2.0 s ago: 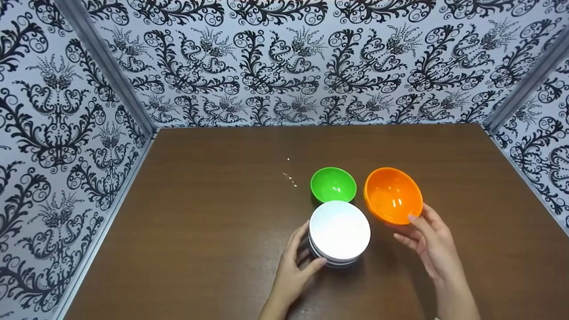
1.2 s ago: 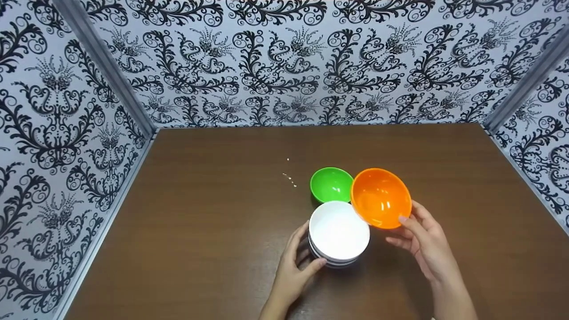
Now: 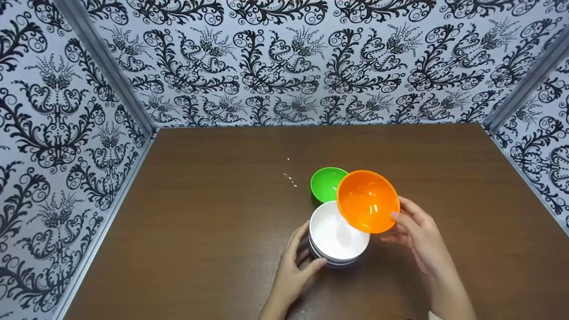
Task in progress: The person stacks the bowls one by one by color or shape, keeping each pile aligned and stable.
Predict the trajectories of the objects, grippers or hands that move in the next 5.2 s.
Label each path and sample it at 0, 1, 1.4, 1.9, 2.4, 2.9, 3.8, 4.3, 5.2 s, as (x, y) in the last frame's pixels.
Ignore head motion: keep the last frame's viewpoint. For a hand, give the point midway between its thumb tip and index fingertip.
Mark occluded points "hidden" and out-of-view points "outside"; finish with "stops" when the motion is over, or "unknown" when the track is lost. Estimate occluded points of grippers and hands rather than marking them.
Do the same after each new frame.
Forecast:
orange plastic bowl: (368, 202) (364, 217) (358, 219) (349, 223) (343, 227) stops
right hand: (390, 208) (379, 208) (375, 208) (369, 210) (364, 213) stops

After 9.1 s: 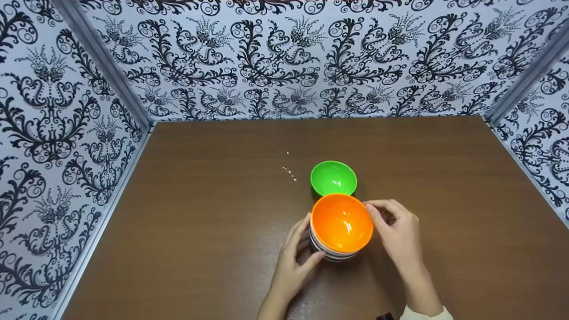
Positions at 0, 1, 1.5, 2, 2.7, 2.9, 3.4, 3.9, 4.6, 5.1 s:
right hand: (368, 209) (370, 209) (370, 210) (374, 205) (374, 200) (373, 198) (370, 197) (368, 196) (362, 197) (360, 195)

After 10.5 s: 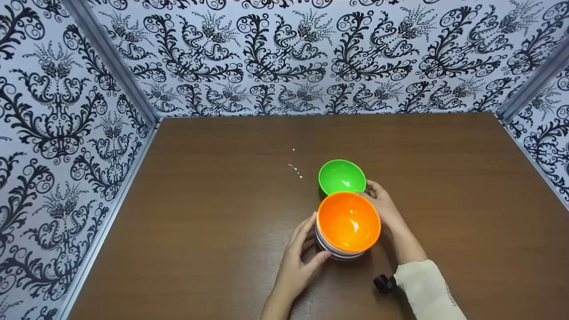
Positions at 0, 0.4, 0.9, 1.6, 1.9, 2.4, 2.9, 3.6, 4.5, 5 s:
green plastic bowl: (342, 179) (343, 180) (345, 179) (351, 175) (354, 172) (355, 169) (361, 164) (363, 166) (362, 173) (359, 178)
right hand: (361, 189) (362, 189) (365, 189) (371, 184) (373, 182) (375, 179) (379, 175) (384, 174) (385, 178) (383, 181)

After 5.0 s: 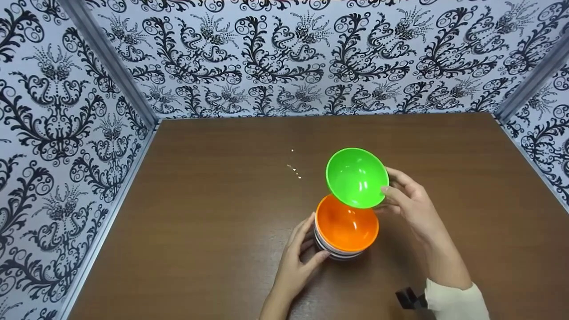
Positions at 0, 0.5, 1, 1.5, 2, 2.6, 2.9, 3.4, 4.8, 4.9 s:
green plastic bowl: (357, 178) (356, 184) (353, 194) (350, 206) (348, 214) stops
right hand: (380, 181) (379, 183) (376, 190) (372, 196) (369, 201) stops

